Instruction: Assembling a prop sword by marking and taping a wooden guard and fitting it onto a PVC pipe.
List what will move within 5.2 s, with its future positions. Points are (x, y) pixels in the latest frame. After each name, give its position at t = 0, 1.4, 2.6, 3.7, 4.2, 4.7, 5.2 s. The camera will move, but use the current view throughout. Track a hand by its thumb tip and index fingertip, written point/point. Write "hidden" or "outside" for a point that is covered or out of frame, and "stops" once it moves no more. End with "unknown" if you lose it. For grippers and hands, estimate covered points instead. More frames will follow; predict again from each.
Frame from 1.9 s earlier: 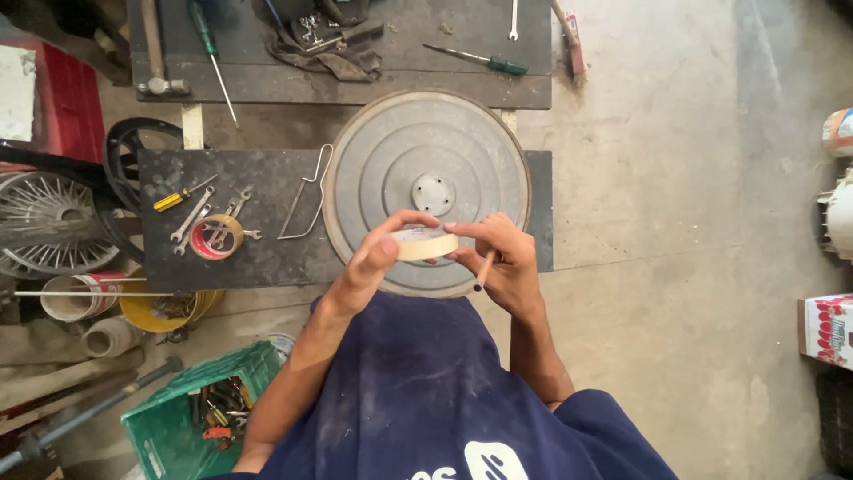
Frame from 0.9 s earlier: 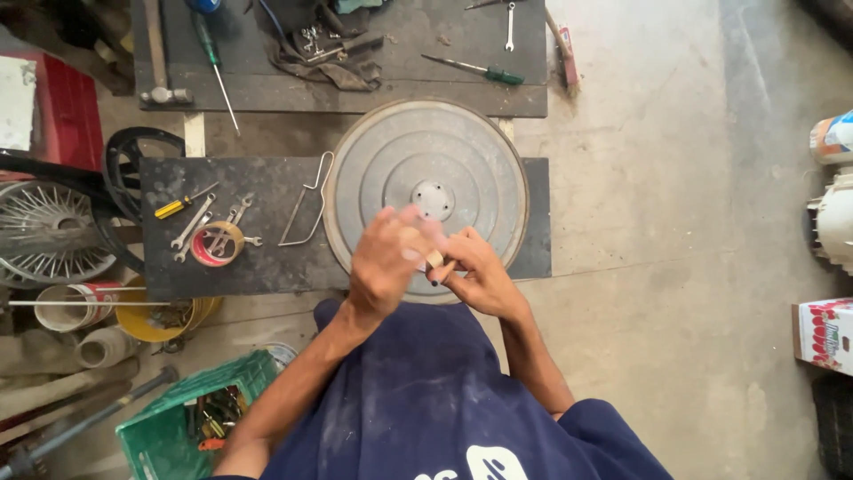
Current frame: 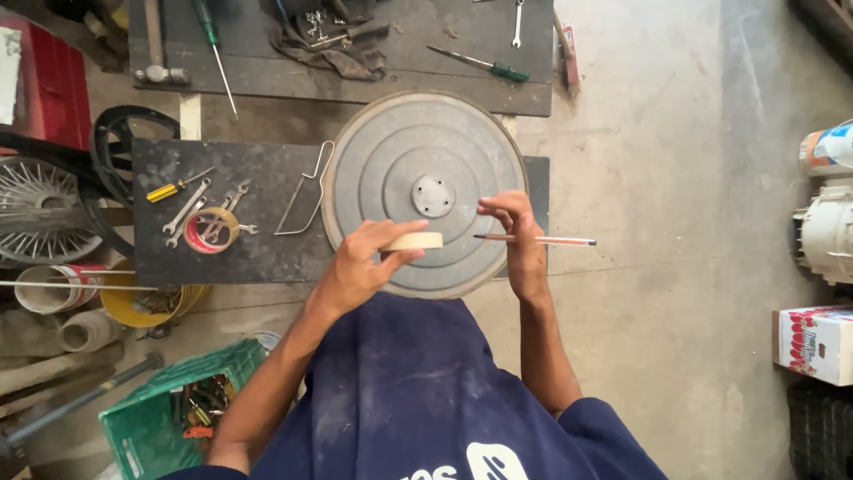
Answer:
cream masking tape roll: (412, 241) (438, 285) stops
orange ballpoint pen: (536, 240) (536, 362) (540, 357) (536, 353) stops
left hand: (425, 252)/(427, 222) (473, 304)/(462, 287) (471, 301)/(456, 295) (470, 302)/(454, 294) stops
right hand: (533, 214)/(482, 202) (452, 317)/(488, 329) (454, 309)/(491, 324) (449, 312)/(484, 324) (448, 315)/(480, 327) stops

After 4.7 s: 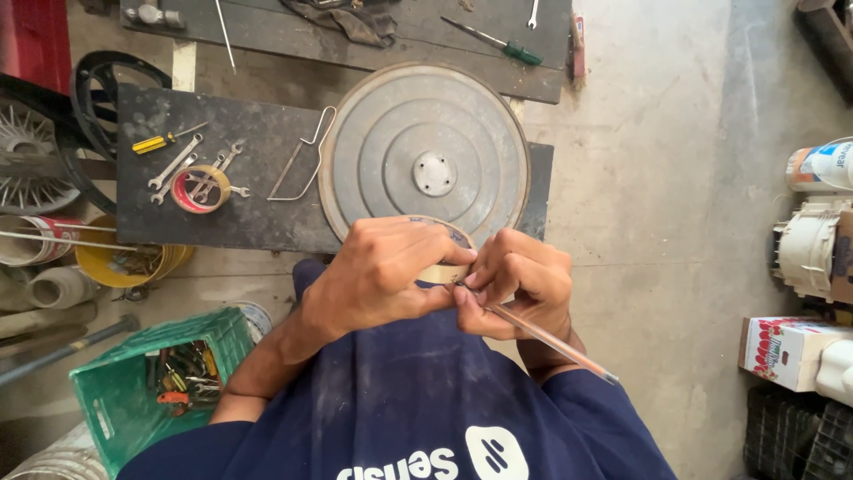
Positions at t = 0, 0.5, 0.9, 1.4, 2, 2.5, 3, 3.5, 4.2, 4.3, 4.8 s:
cream masking tape roll: (441, 256) (441, 255) (378, 253) (216, 238) (149, 220) (327, 235) (411, 229) (444, 210) (451, 208) (453, 207) (460, 201)
orange ballpoint pen: (538, 333) (538, 329) (507, 252) (317, 190) (293, 177) stops
left hand: (474, 276)/(463, 266) (471, 275)/(462, 263) (413, 265)/(401, 242) (234, 244)/(213, 221) (170, 246)/(132, 213) (325, 272)/(319, 226) (396, 250)/(394, 230) (428, 224)/(424, 221) (430, 217)/(433, 199) (431, 216)/(436, 200) (437, 217)/(433, 219)
right hand: (450, 287)/(482, 300) (450, 286)/(480, 297) (442, 252)/(479, 233) (316, 214)/(328, 205) (282, 195)/(285, 189) (301, 278)/(317, 188) (381, 250)/(408, 190) (415, 227)/(439, 179) (423, 217)/(453, 171) (425, 214)/(454, 170) (431, 212)/(459, 166)

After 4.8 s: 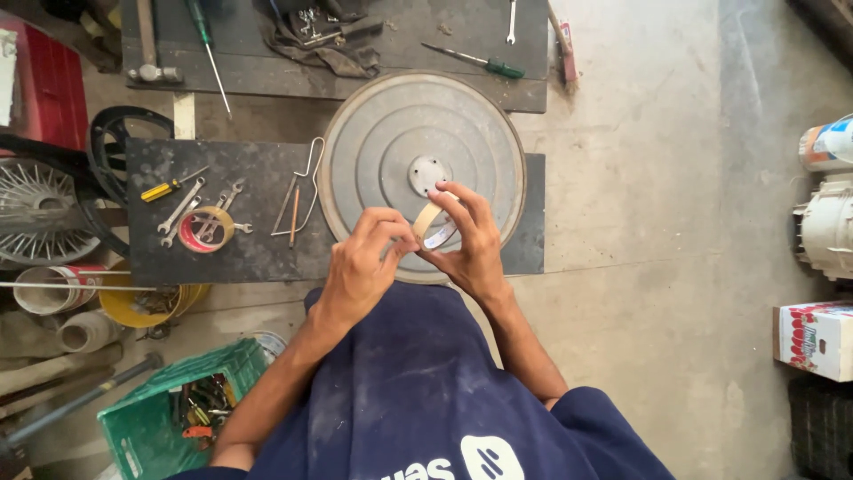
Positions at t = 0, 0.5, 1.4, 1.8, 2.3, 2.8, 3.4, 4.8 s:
cream masking tape roll: (436, 224) (427, 228) (417, 235) (404, 228) (421, 227) (418, 190) (342, 208) (273, 190)
small piece of masking tape: hidden hidden hidden hidden (399, 214) (364, 227) (326, 240) (314, 216)
left hand: (415, 241)/(411, 244) (405, 232)/(405, 235) (405, 246)/(402, 225) (388, 220)/(384, 222) (385, 215)/(384, 213) (404, 230)/(384, 187) (315, 237)/(304, 241) (306, 252)/(315, 210)
right hand: (412, 236)/(430, 191) (408, 244)/(414, 199) (399, 274)/(407, 197) (398, 261)/(414, 204) (407, 227)/(403, 225) (403, 220)/(398, 208) (334, 243)/(327, 231) (345, 220)/(327, 233)

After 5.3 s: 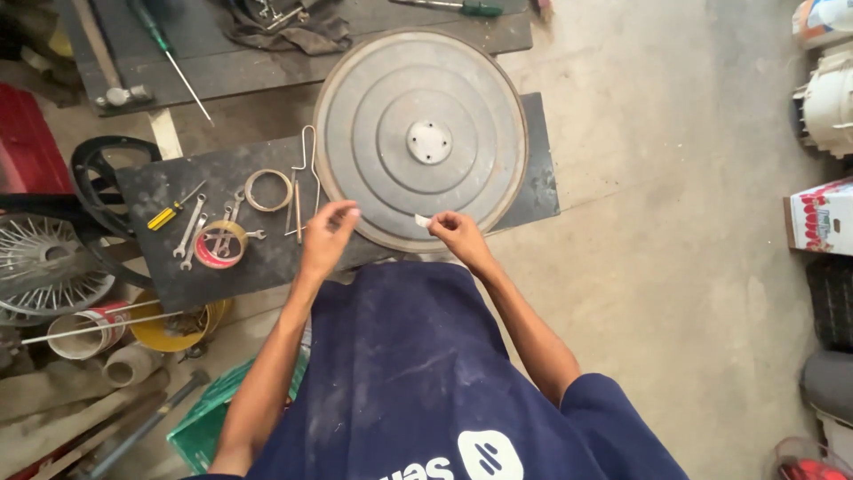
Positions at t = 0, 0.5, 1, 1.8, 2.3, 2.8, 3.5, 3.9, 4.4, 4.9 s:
small piece of masking tape: (422, 221) (423, 205) (425, 175) (429, 179) (432, 177) (427, 179) (421, 184) stops
brown packing tape roll with red core: (220, 244) (220, 244) (220, 244) (220, 244) (220, 244) (220, 244) (220, 244) (220, 244) (222, 237) (315, 246)
left hand: (359, 212)/(356, 203) (416, 198)/(413, 200) (417, 173)/(411, 180) (425, 177)/(409, 182) (432, 178)/(414, 179) (424, 180)/(401, 179) (372, 193)/(362, 198) (288, 323)/(291, 319) (242, 255)/(188, 224) (326, 295)/(267, 208)
right hand: (428, 224)/(428, 226) (425, 210)/(432, 213) (428, 177)/(434, 186) (454, 186)/(463, 198) (468, 187)/(475, 197) (485, 182)/(493, 191) (421, 180)/(443, 210) (406, 219)/(420, 219) (426, 329)/(431, 325) (438, 249)/(355, 194)

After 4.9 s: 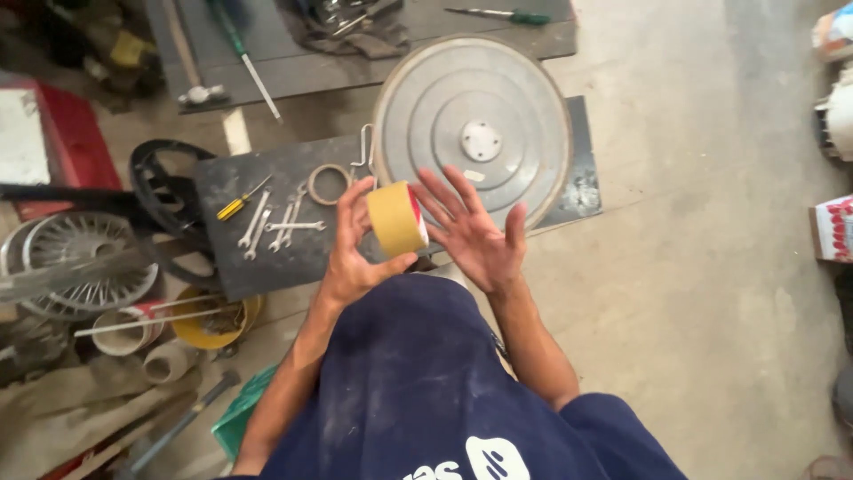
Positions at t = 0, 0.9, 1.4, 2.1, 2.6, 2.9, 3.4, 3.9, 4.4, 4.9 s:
brown packing tape roll with red core: (397, 219) (467, 177) (492, 169) (508, 182) (506, 191) (507, 192) (512, 209) (523, 226) (541, 229) (537, 238)
left hand: (414, 262)/(361, 179) (482, 181)/(462, 133) (496, 176)/(499, 139) (496, 193)/(500, 194) (487, 188)/(499, 171) (505, 200)/(504, 192) (499, 208)/(507, 199) (518, 220)/(529, 202) (541, 228)/(547, 216) (526, 227)/(531, 231)
right hand: (532, 212)/(446, 165) (484, 213)/(481, 204) (521, 189)/(508, 185) (520, 190)/(525, 189) (527, 187)/(526, 191) (522, 191)/(526, 192) (537, 183)/(530, 198) (548, 172)/(532, 206) (568, 144)/(521, 204) (535, 149)/(511, 222)

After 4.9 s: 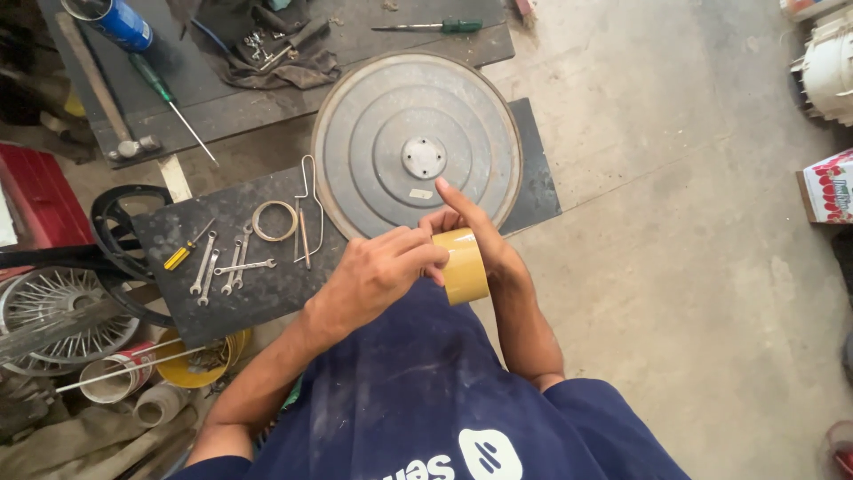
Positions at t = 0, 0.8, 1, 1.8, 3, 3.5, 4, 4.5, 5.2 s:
brown packing tape roll with red core: (460, 265) (454, 265) (455, 265) (447, 252) (383, 224) (404, 207) (389, 213) stops
left hand: (438, 260)/(442, 265) (426, 259)/(440, 267) (422, 261)/(439, 269) (416, 251)/(413, 253) (358, 215)/(330, 209) (359, 223)/(332, 191) (368, 224)/(370, 204) (354, 214)/(352, 222) (375, 209)/(364, 194)
right hand: (439, 178)/(427, 254) (432, 181)/(422, 253) (433, 181)/(421, 254) (449, 179)/(427, 235) (386, 221)/(391, 221) (390, 225)/(398, 217) (406, 229)/(401, 222) (400, 234)/(402, 221) (395, 234)/(395, 221)

